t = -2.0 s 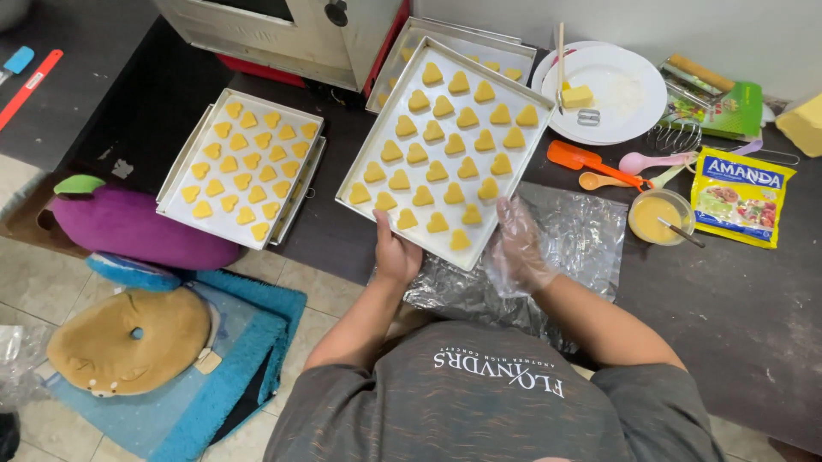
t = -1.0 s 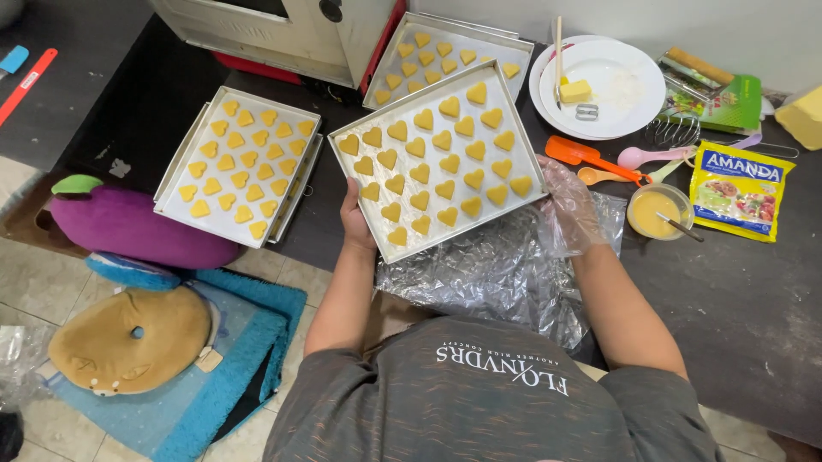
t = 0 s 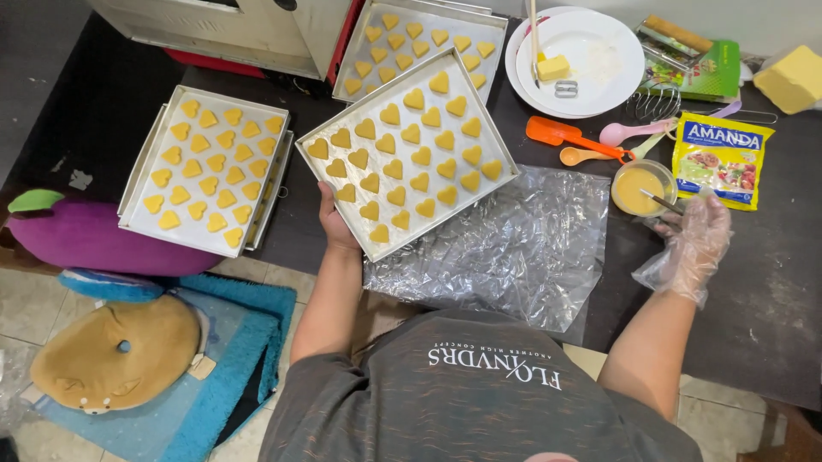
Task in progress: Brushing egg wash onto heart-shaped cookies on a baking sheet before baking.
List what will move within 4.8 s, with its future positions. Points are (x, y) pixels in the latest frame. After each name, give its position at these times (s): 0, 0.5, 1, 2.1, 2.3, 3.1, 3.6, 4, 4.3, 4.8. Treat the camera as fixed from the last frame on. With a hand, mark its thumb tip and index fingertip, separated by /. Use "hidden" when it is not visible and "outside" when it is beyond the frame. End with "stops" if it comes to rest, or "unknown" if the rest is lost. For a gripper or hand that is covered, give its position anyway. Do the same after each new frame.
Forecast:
small dark-handled pastry brush: (661, 201) (664, 198) (672, 198) (729, 193) (731, 192) (729, 195) (738, 197) (723, 194) (680, 139) (382, 128)
right hand: (697, 199)/(708, 194) (664, 203)/(681, 196) (687, 203)/(688, 205) (721, 181)/(710, 189) (721, 181)/(718, 191) (721, 177)/(720, 195) (736, 182)/(728, 197) (732, 182)/(725, 189) (717, 144)/(724, 144) (410, 118)/(424, 104)

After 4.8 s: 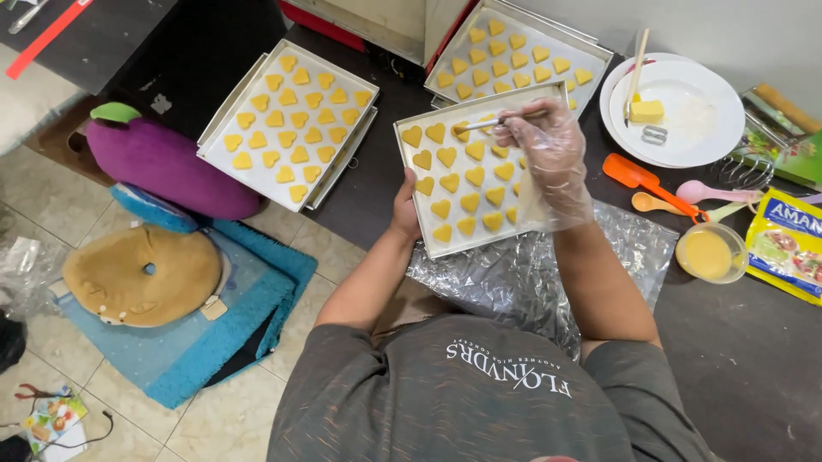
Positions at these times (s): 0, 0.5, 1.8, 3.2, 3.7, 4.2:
small dark-handled pastry brush: (500, 121) (443, 118) (435, 122) (442, 115) (436, 117) (439, 123)
right hand: (512, 120)/(530, 110) (448, 116)/(458, 108) (441, 120)/(448, 116) (455, 113)/(463, 109) (443, 117)/(451, 112) (445, 121)/(452, 118)

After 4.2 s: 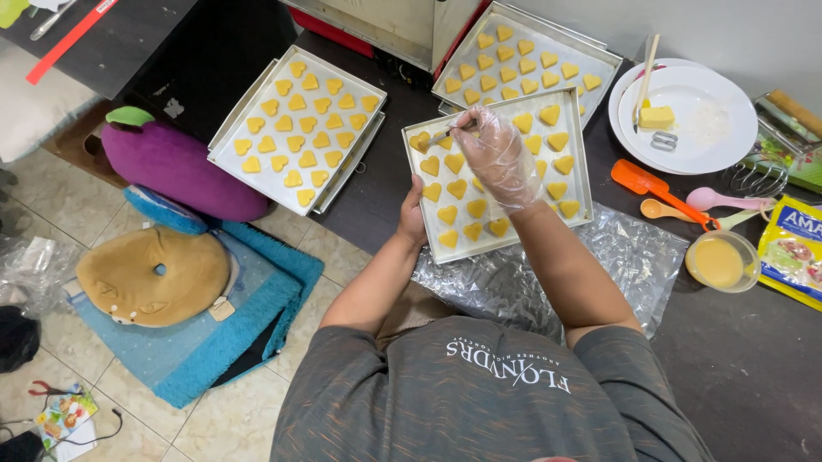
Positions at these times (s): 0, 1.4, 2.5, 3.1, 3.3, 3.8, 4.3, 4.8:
small dark-handled pastry brush: (448, 133) (442, 132) (449, 133) (546, 96) (664, 114) outside (808, 270) (790, 265)
right hand: (454, 131)/(461, 129) (450, 131)/(457, 128) (458, 132)/(466, 129) (565, 99)/(577, 85) (687, 116)/(697, 107) outside (821, 267)/(818, 269) (808, 264)/(802, 265)

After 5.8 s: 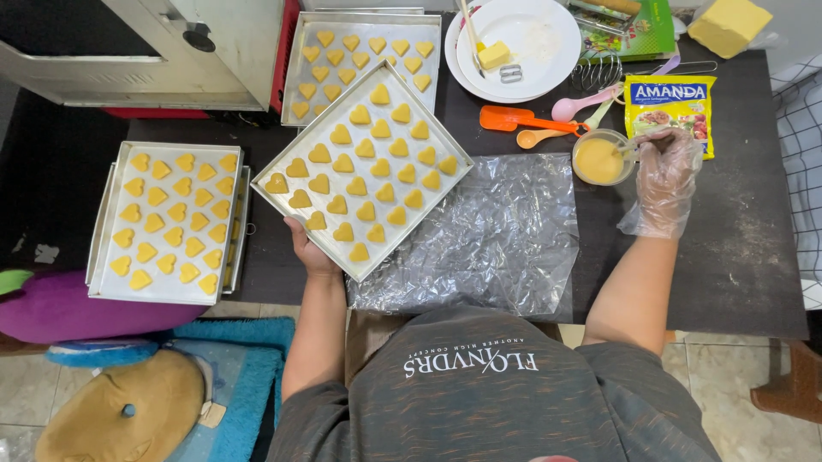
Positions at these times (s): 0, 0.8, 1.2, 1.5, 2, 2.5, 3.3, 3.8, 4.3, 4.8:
small dark-handled pastry brush: (638, 144) (644, 143) (657, 143) (655, 146) (664, 146) (660, 85) (318, 141) (300, 150) (307, 139) (309, 149)
right hand: (650, 144)/(657, 140) (658, 143)/(658, 137) (667, 129)/(675, 133) (666, 131)/(672, 138) (671, 131)/(678, 137) (685, 94)/(678, 94) (324, 135)/(328, 122) (301, 147)/(301, 137) (313, 132)/(314, 123) (311, 146)/(309, 137)

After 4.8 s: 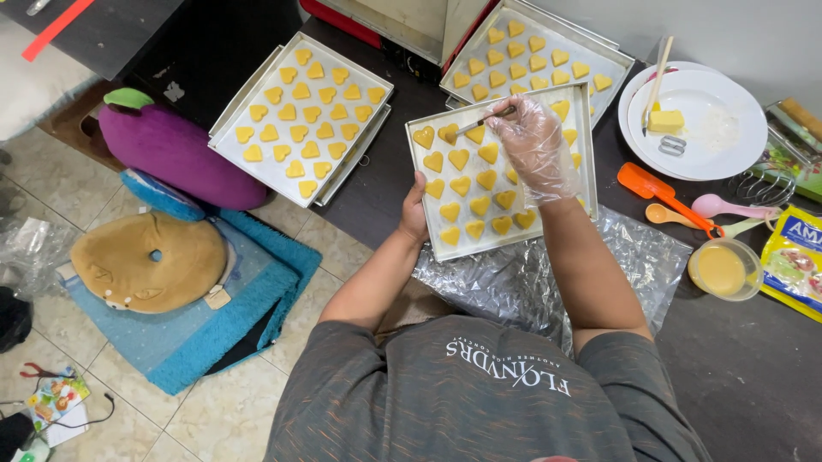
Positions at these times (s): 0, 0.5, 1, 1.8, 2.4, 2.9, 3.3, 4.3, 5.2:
small dark-handled pastry brush: (483, 122) (489, 119) (492, 119) (490, 112) (494, 113) (749, 133) outside (792, 274) (799, 280)
right hand: (485, 120)/(491, 112) (495, 117)/(504, 109) (497, 119)/(503, 108) (500, 110)/(507, 104) (502, 111)/(510, 103) (784, 135)/(799, 138) outside (810, 280)/(802, 278) (814, 281)/(805, 280)

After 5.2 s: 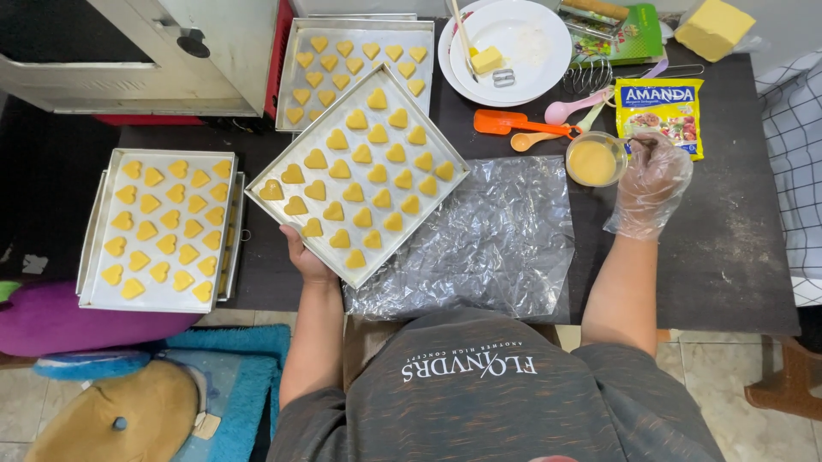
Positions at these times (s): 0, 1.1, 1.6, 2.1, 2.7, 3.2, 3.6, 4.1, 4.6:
small dark-handled pastry brush: (633, 142) (630, 148) (634, 150) (632, 151) (646, 152) (646, 154) (656, 116) (438, 96) (335, 140)
right hand: (643, 138)/(638, 140) (637, 134)/(633, 148) (644, 135)/(640, 145) (639, 133)/(633, 149) (660, 140)/(657, 145) (658, 138)/(661, 148) (685, 116)/(686, 119) (457, 85)/(466, 80) (337, 134)/(347, 124)

